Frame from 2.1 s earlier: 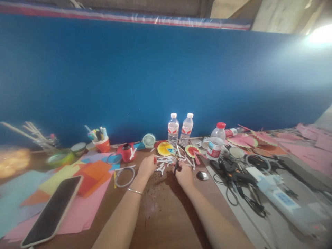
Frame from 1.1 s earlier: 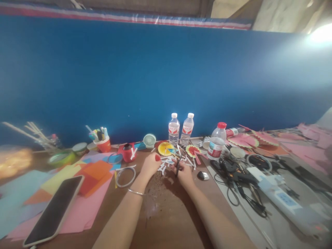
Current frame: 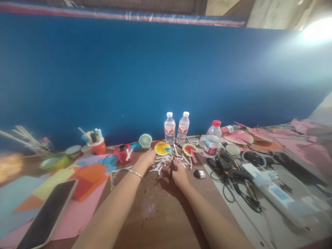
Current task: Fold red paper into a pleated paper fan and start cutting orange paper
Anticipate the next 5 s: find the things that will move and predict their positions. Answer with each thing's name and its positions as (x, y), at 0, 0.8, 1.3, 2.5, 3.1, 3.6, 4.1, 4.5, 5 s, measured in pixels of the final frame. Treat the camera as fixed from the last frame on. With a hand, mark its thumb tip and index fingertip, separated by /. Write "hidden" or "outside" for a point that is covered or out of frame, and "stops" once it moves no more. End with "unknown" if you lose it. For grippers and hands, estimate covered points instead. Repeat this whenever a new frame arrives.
red pleated paper: hidden (151, 159) hidden (151, 157) (145, 157) (141, 156) (145, 154) (149, 158) (151, 159)
black scissors: (172, 168) (171, 168) (171, 168) (168, 167) (169, 169) (170, 169) (164, 176) (162, 176) (161, 175)
left hand: (158, 155)/(157, 152) (154, 161)/(153, 159) (163, 152)/(162, 150) (155, 160)/(154, 158) (151, 159)/(148, 158) (149, 160)/(146, 156) (148, 157)/(149, 153) (152, 162)/(155, 159) (153, 163)/(156, 160)
right hand: (168, 169)/(166, 163) (167, 169)/(165, 163) (167, 169)/(166, 164) (171, 172)/(172, 165) (171, 172)/(173, 165) (171, 171)/(174, 164) (157, 177)/(161, 184) (156, 175)/(159, 187) (156, 176)/(160, 189)

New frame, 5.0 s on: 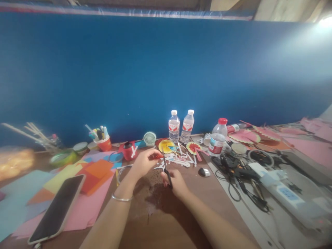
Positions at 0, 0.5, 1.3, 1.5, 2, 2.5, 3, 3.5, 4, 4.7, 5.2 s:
red pleated paper: (156, 156) (156, 156) (155, 156) (155, 156) (152, 153) (150, 164) (158, 163) (156, 164) (156, 164) (155, 170) (157, 170)
black scissors: (167, 172) (167, 172) (167, 172) (167, 172) (179, 164) (175, 168) stops
left hand: (158, 160)/(161, 157) (161, 160)/(162, 157) (160, 159)/(161, 157) (160, 159)/(161, 157) (156, 153)/(156, 151) (152, 162)/(153, 161) (147, 169)/(147, 168) (148, 173)/(149, 169) (149, 174)/(147, 170) (147, 172)/(156, 168) (148, 173)/(156, 167)
right hand: (161, 173)/(166, 185) (161, 173)/(166, 185) (162, 173)/(167, 185) (162, 172)/(168, 185) (176, 166)/(180, 162) (154, 173)/(153, 172) (159, 172)/(158, 173) (158, 174)/(158, 175) (159, 174)/(159, 176) stops

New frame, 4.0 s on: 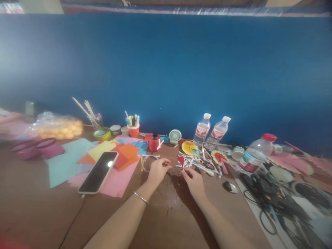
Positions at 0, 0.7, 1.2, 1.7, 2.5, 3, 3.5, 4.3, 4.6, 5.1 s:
red pleated paper: (181, 160) (179, 165) (181, 166) (177, 167) (176, 170) (180, 165) (177, 166) (176, 166) (176, 166) (178, 170)
left hand: (171, 167)/(170, 163) (172, 165)/(180, 163) (173, 166)/(180, 162) (173, 166)/(180, 163) (158, 160)/(157, 153) (161, 162)/(161, 155) (178, 166)/(177, 162) (178, 167)/(176, 164) stops

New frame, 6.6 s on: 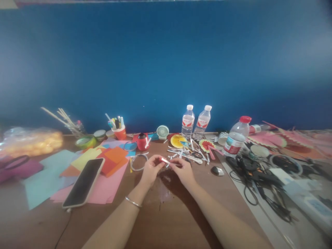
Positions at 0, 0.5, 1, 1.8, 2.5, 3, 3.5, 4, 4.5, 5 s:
white tape backing strip: hidden hidden (163, 151) (161, 155) (163, 155) (163, 156) (163, 156) (164, 158) (168, 157) (179, 157)
left hand: (165, 163)/(163, 159) (166, 165)/(164, 164) (165, 162)/(161, 161) (168, 165)/(164, 164) (169, 167)/(164, 165) (169, 167)/(164, 165) (169, 168)/(164, 165) (170, 169)/(166, 165) (170, 172)/(167, 167) (166, 170)/(165, 166)
right hand: (170, 164)/(170, 163) (174, 163)/(172, 160) (171, 165)/(169, 163) (172, 166)/(168, 167) (171, 167)/(169, 169) (171, 168)/(170, 170) (171, 169)/(170, 171) (172, 169)/(171, 170) (176, 167)/(174, 168) (187, 158)/(187, 158)

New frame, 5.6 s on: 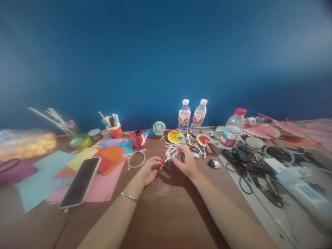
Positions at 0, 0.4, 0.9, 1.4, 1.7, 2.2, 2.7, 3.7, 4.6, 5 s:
red pleated paper: (163, 159) (164, 158) (161, 153) (155, 152) (155, 154) (157, 156) stops
white tape backing strip: (172, 154) (174, 150) (179, 150) hidden hidden hidden hidden hidden hidden hidden
left hand: (161, 164)/(160, 161) (161, 164)/(160, 161) (160, 162)/(159, 159) (161, 159)/(160, 156) (162, 161)/(162, 155) stops
right hand: (175, 157)/(177, 150) (183, 148)/(180, 148) (182, 150)/(183, 146) (163, 164)/(165, 157) (161, 168)/(162, 158) (169, 159)/(167, 157) (166, 160)/(166, 158) (169, 160)/(166, 157) stops

